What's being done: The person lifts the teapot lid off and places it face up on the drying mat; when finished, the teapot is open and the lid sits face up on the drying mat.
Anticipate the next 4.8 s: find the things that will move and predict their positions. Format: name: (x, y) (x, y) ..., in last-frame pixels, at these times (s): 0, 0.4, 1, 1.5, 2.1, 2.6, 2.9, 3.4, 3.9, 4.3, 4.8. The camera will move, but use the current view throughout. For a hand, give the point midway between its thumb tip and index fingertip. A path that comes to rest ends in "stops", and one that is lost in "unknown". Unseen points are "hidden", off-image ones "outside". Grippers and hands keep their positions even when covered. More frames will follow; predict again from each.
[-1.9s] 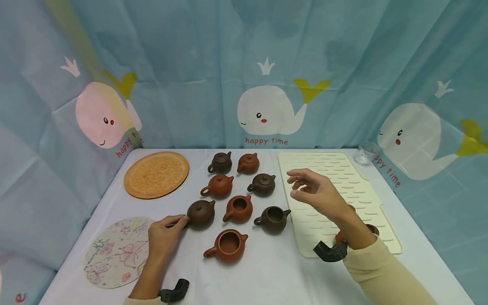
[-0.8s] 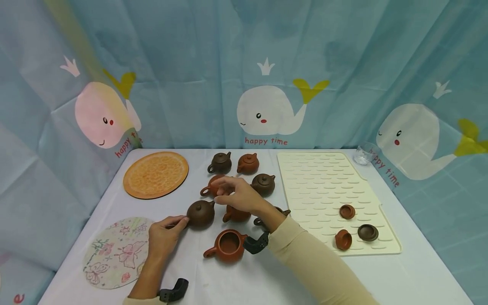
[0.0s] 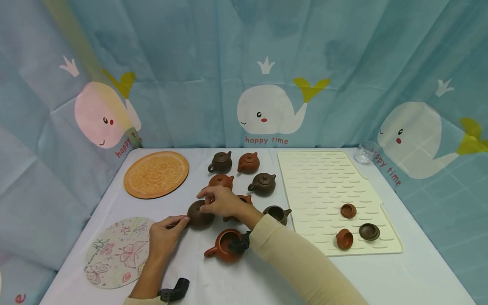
dark brown teapot lid: (198, 209) (198, 209) (198, 202) (206, 188) (227, 189) (243, 192) (255, 196) (279, 200) (298, 203) (309, 205) (316, 208)
right hand: (193, 205) (190, 210) (194, 200) (206, 191) (224, 185) (238, 192) (249, 197) (275, 203) (294, 206) (305, 208) (310, 210)

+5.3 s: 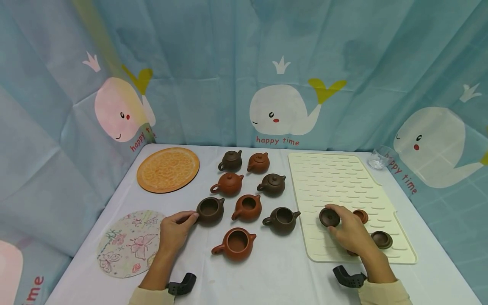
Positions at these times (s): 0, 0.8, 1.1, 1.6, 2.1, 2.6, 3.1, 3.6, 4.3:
left hand: (190, 215) (191, 215) (191, 216) (184, 205) (194, 190) (233, 173) (250, 167) (256, 174) (259, 184)
right hand: (324, 218) (324, 221) (324, 219) (332, 207) (333, 191) (316, 171) (290, 167) (274, 170) (268, 178)

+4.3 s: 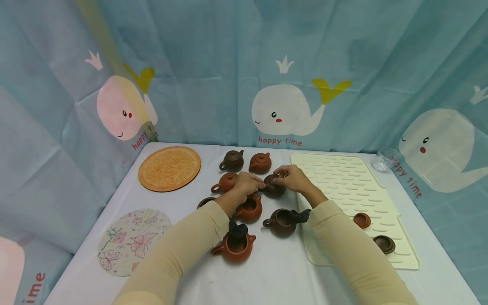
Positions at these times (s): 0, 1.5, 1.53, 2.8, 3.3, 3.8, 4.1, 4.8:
dark brown teapot lid: (274, 180) (279, 173) (280, 173) (303, 171) (322, 174) (340, 177) (350, 180) (358, 193)
right hand: (269, 178) (279, 169) (279, 168) (298, 172) (317, 174) (336, 178) (344, 181) (352, 195)

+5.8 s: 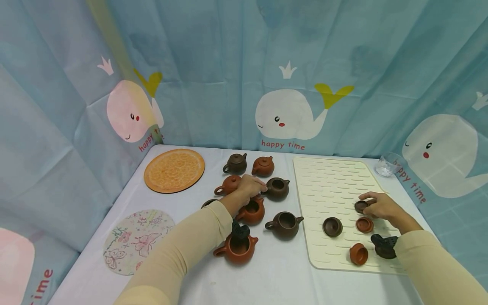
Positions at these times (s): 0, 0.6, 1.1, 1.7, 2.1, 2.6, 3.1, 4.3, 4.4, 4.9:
left hand: (262, 189) (260, 183) (255, 173) (235, 161) (222, 164) (214, 176) (214, 184) (216, 188) stops
right hand: (360, 208) (367, 202) (365, 192) (362, 179) (345, 173) (315, 169) (276, 170) (233, 177) (231, 178) (226, 180)

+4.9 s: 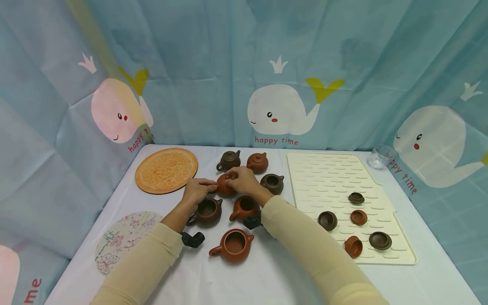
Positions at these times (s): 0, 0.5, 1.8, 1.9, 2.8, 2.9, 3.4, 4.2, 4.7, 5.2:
red clay teapot lid: (226, 179) (227, 178) (236, 169) (238, 168) (260, 168) (264, 167) (285, 167) (307, 175) (315, 182) (322, 188)
right hand: (219, 179) (222, 176) (234, 162) (234, 162) (253, 169) (258, 168) (279, 168) (301, 176) (310, 182) (317, 189)

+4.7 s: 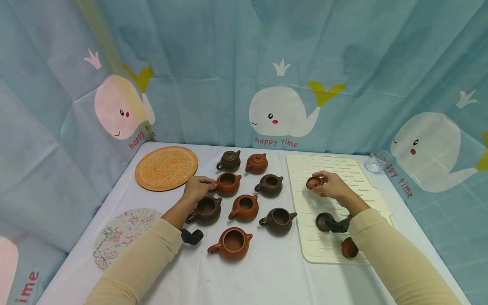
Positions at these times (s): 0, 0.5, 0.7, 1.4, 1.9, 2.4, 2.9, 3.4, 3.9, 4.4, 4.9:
red clay teapot lid: (314, 183) (321, 189) (322, 191) stops
left hand: (210, 185) (210, 185) (210, 185) (210, 185) (208, 178) (209, 167) (224, 156) (239, 154) (242, 159) (244, 163) (244, 165)
right hand: (309, 183) (316, 190) (316, 192) (319, 194) (323, 190) (324, 182) (314, 163) (292, 153) (272, 149) (259, 153) (252, 155)

